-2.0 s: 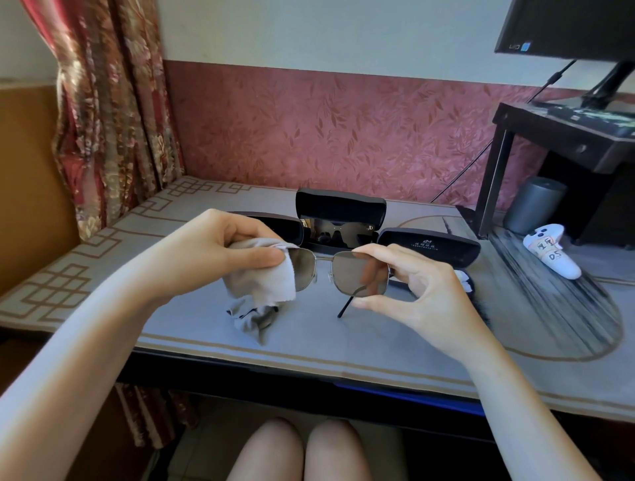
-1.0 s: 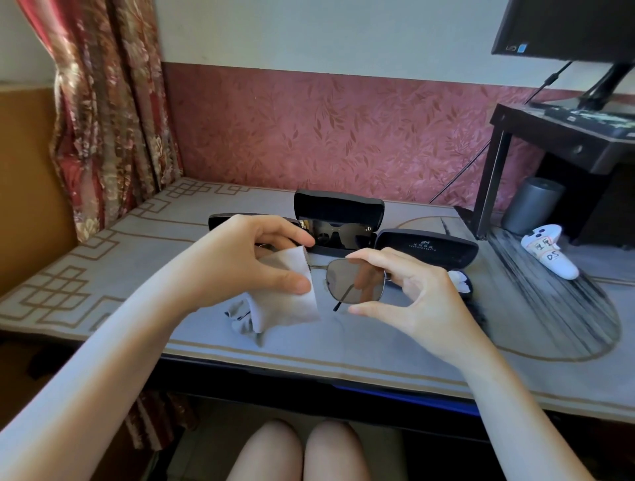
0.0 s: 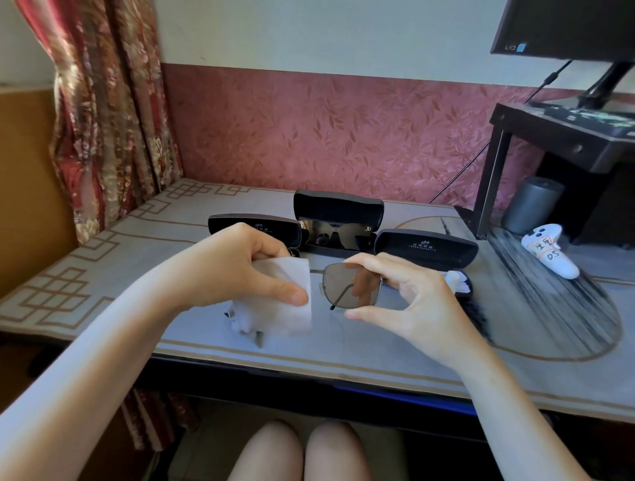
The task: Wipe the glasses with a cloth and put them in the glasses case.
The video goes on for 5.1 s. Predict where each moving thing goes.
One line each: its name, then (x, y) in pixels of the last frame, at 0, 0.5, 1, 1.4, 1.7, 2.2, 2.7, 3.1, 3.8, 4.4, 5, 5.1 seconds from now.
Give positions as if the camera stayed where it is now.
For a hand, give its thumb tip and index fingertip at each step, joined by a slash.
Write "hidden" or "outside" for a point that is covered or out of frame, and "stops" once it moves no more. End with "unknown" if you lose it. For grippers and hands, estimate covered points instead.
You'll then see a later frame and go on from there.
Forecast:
square metal-framed sunglasses: (316, 282) (318, 282) (320, 278) (321, 281) (325, 277) (328, 271) (326, 275) (323, 276) (327, 272) (316, 279) (323, 280) (323, 279)
off-white cleaning cloth: (279, 297) (286, 290) (286, 282) (281, 303) (269, 290) (257, 279) (272, 278) (288, 280) (239, 286) (276, 301) (258, 291) (256, 290)
left hand: (311, 300)/(295, 289) (323, 275)/(297, 283) (312, 253)/(318, 257) (314, 305)/(298, 300) (299, 305)/(287, 290) (277, 268)/(305, 250) (300, 254)/(302, 256) (316, 252)/(316, 256) (269, 280)/(289, 245) (312, 301)/(296, 289) (281, 310)/(287, 285) (278, 301)/(288, 276)
right hand: (337, 306)/(334, 257) (341, 308)/(337, 262) (345, 307)/(344, 257) (346, 308)/(343, 255) (349, 303)/(348, 254) (353, 302)/(351, 251) (351, 305)/(348, 255) (348, 304)/(347, 253) (352, 300)/(351, 248) (341, 307)/(339, 255) (349, 311)/(345, 261) (348, 310)/(345, 260)

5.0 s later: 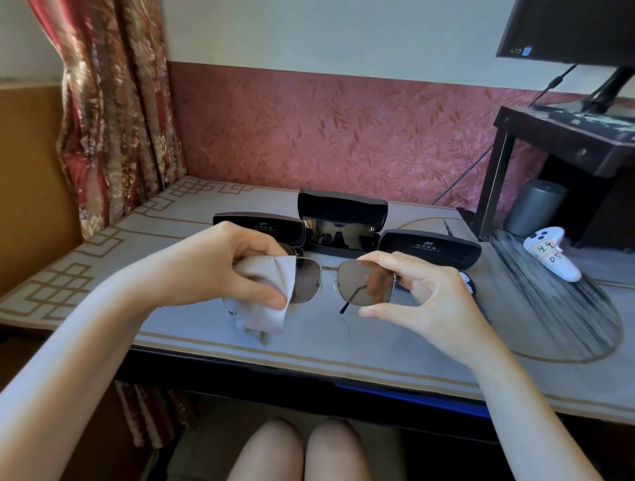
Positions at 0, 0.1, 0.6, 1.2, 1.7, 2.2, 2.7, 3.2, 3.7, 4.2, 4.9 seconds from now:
square metal-framed sunglasses: (329, 279) (329, 278) (332, 269) (356, 255) (356, 263) (339, 273) (339, 276) (339, 277) (335, 282) (338, 278) (340, 269)
off-white cleaning cloth: (266, 289) (264, 288) (265, 268) (274, 306) (264, 279) (284, 251) (281, 270) (296, 260) (306, 260) (279, 262) (279, 263)
left hand: (288, 307)/(294, 282) (285, 298)/(295, 273) (282, 242)/(297, 242) (292, 278)/(289, 286) (261, 245)/(255, 271) (281, 224)/(306, 258) (296, 275)/(294, 261) (310, 258)/(312, 259) (323, 259)/(327, 257) (305, 258)/(296, 256) (305, 244)/(300, 246)
right hand: (355, 310)/(352, 260) (354, 309)/(351, 259) (356, 304)/(354, 249) (379, 292)/(382, 241) (379, 297)/(377, 250) (363, 304)/(362, 258) (364, 306)/(362, 259) (363, 306)/(361, 258) (359, 309)/(357, 261) (363, 305)/(363, 256) (364, 301)/(364, 251)

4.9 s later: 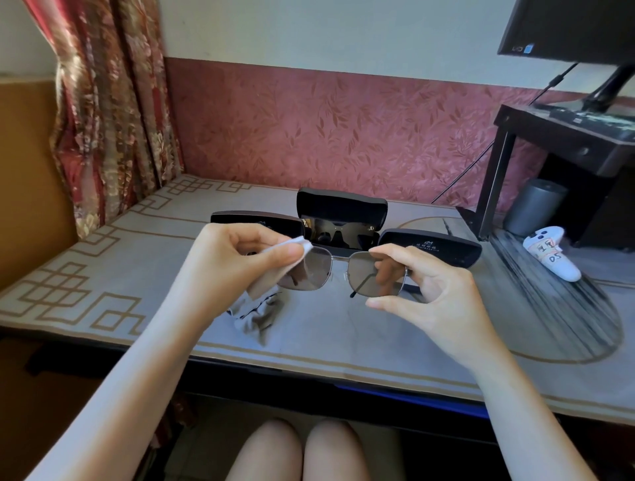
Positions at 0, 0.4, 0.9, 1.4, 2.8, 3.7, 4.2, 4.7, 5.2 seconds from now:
square metal-framed sunglasses: (340, 269) (351, 263) (328, 269) (322, 272) (326, 284) (332, 281) (344, 271) (355, 266) (357, 266)
off-white cleaning cloth: (278, 263) (241, 270) (277, 289) (262, 287) (284, 256) (292, 246) (251, 235) (285, 303) (309, 333)
left hand: (305, 244)/(299, 245) (248, 239)/(251, 250) (288, 260)/(301, 268) (265, 249)/(268, 275) (305, 263)/(302, 266) (310, 248)/(298, 266) (257, 211)/(261, 239) (291, 280)/(294, 304) (308, 299)/(303, 275)
right hand: (364, 302)/(364, 251) (372, 300)/(375, 249) (352, 298)/(354, 248) (340, 302)/(345, 251) (353, 301)/(349, 254) (361, 302)/(356, 251) (368, 304)/(370, 253) (377, 301)/(381, 250) (378, 302)/(380, 253)

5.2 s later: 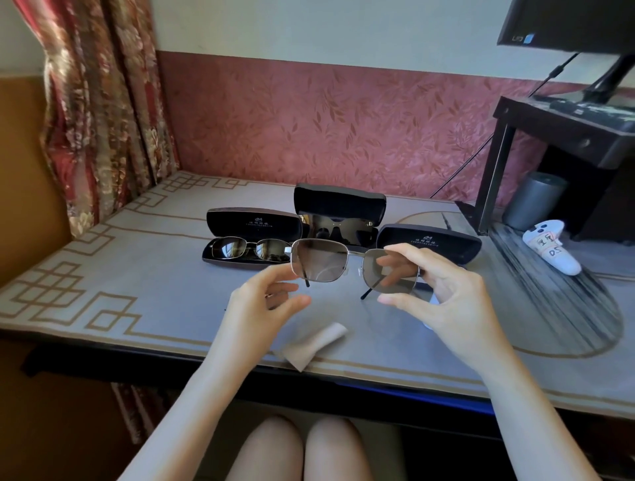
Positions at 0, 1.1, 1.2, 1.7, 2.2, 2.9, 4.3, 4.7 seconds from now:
square metal-framed sunglasses: (355, 263) (336, 269) (336, 268) (331, 262) (307, 261) (234, 250) (261, 255) (261, 256)
dark gray cleaning cloth: (275, 300) (275, 300) (275, 300) (275, 300) (275, 300) (275, 300) (217, 230) (223, 234)
left hand: (307, 297)/(301, 272) (308, 301)/(264, 232) (305, 290)/(271, 230) (291, 289)/(275, 229) (277, 293)/(252, 230) (201, 284)/(182, 230) (230, 289)/(212, 232) (230, 285)/(213, 234)
right hand: (377, 299)/(379, 249) (361, 301)/(363, 251) (359, 301)/(362, 248) (359, 298)/(358, 246) (334, 298)/(335, 243) (263, 282)/(258, 221) (222, 225)/(208, 223) unknown

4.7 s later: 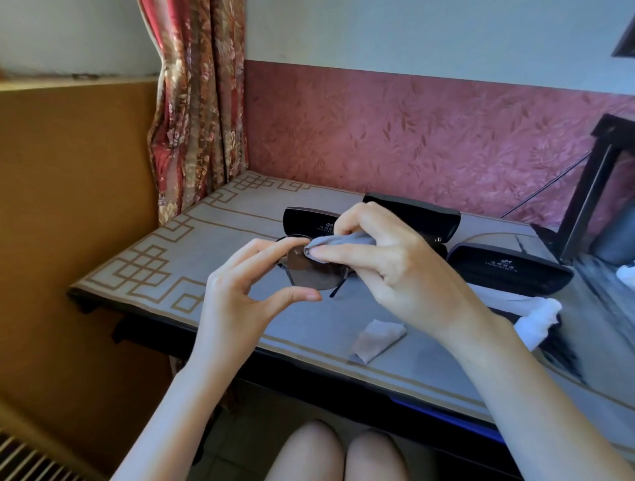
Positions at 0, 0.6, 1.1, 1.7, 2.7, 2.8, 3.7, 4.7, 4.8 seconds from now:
square metal-framed sunglasses: (351, 263) (358, 265) (353, 263) (355, 263) (367, 270) (369, 268) (376, 273) (355, 262) (356, 259)
off-white cleaning cloth: (378, 340) (378, 340) (378, 340) (376, 339) (343, 257) (342, 255) (344, 255) (404, 330) (404, 330)
dark gray cleaning cloth: (342, 241) (343, 246) (406, 237) (441, 322) stops
left hand: (320, 288)/(306, 236) (328, 289)/(318, 236) (320, 291)/(311, 238) (322, 292)/(310, 237) (337, 297)/(329, 243) (340, 298)/(328, 241) (342, 302)/(331, 243) (317, 291)/(313, 234) (317, 289)/(312, 232)

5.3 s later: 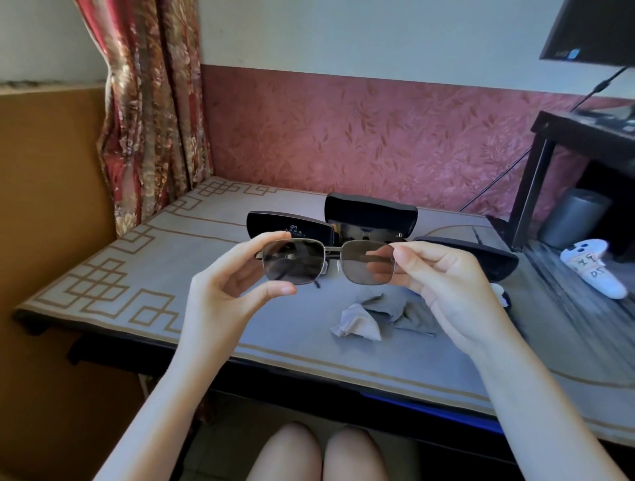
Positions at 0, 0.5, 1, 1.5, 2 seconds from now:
square metal-framed sunglasses: (332, 260) (383, 244) (471, 247) (456, 274) (454, 287)
left hand: (298, 288)/(289, 233) (354, 264)/(337, 213) (440, 262)/(429, 226) (432, 285)/(418, 255) (426, 275)/(418, 262)
right hand: (401, 254)/(378, 250) (452, 243)/(431, 239) (529, 236)/(519, 245) (505, 275)/(498, 274) (500, 288)/(495, 294)

